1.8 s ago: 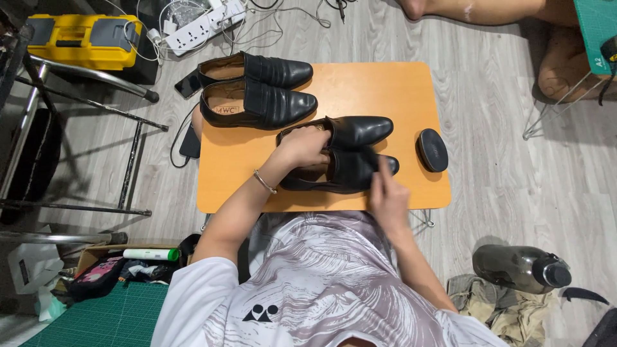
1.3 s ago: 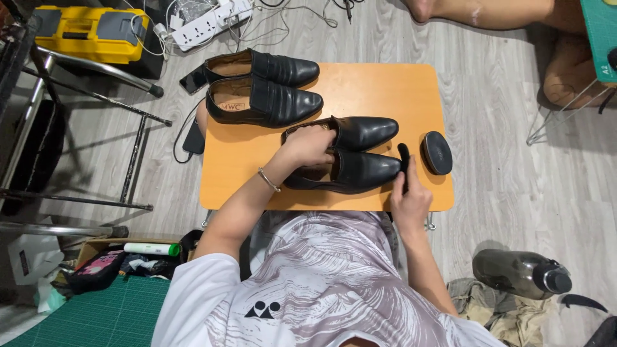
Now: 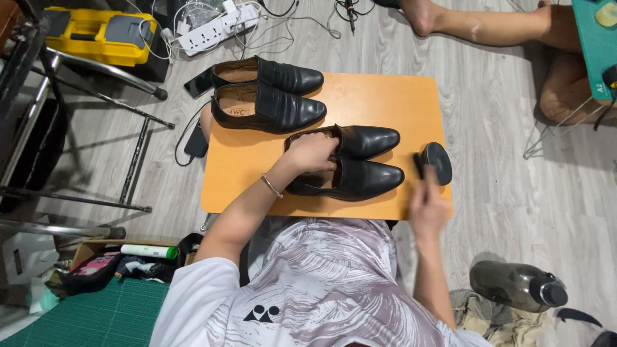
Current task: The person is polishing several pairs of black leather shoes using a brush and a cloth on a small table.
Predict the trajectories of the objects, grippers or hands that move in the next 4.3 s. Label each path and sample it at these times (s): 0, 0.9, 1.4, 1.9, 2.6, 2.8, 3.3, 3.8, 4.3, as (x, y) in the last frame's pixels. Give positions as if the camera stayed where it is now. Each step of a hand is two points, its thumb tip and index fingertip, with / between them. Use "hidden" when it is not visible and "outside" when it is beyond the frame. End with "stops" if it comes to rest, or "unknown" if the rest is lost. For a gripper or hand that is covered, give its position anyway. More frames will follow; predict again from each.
small black shoe brush: (421, 168) (459, 171) (420, 175) (352, 192) (376, 183) (411, 184) (375, 173) stops
right hand: (413, 185)/(418, 172) (451, 186)/(464, 174) (419, 188)/(422, 181) (364, 204)/(358, 188) (391, 194)/(382, 183) (421, 189)/(413, 180) (385, 181)/(376, 172) (389, 175)/(398, 159) (389, 177)/(396, 167)

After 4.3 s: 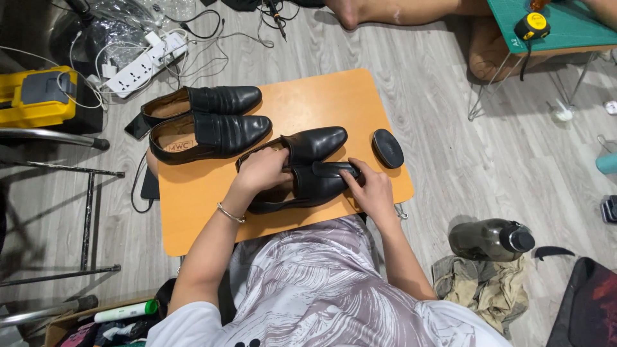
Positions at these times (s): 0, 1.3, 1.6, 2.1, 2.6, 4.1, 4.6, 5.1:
small black shoe brush: (333, 169) (358, 167) (315, 166) (350, 174) (368, 167) (268, 171) hidden hidden
black oval shoe polish sponge: (388, 148) (388, 148) (388, 148) (388, 148) (388, 148) (385, 144) (368, 155) (340, 167)
left hand: (290, 178)/(280, 167) (290, 177)/(279, 164) (288, 176)/(280, 163) (288, 177)/(280, 163) (288, 176)/(280, 163) (258, 171)/(256, 177) (289, 173)/(290, 179) (302, 180)/(297, 183)
right hand: (344, 173)/(349, 161) (369, 165)/(372, 149) (333, 172)/(328, 167) (369, 175)/(362, 169) (386, 169)/(379, 164) (377, 159)/(394, 135) (372, 161)/(371, 144) (336, 178)/(341, 161)

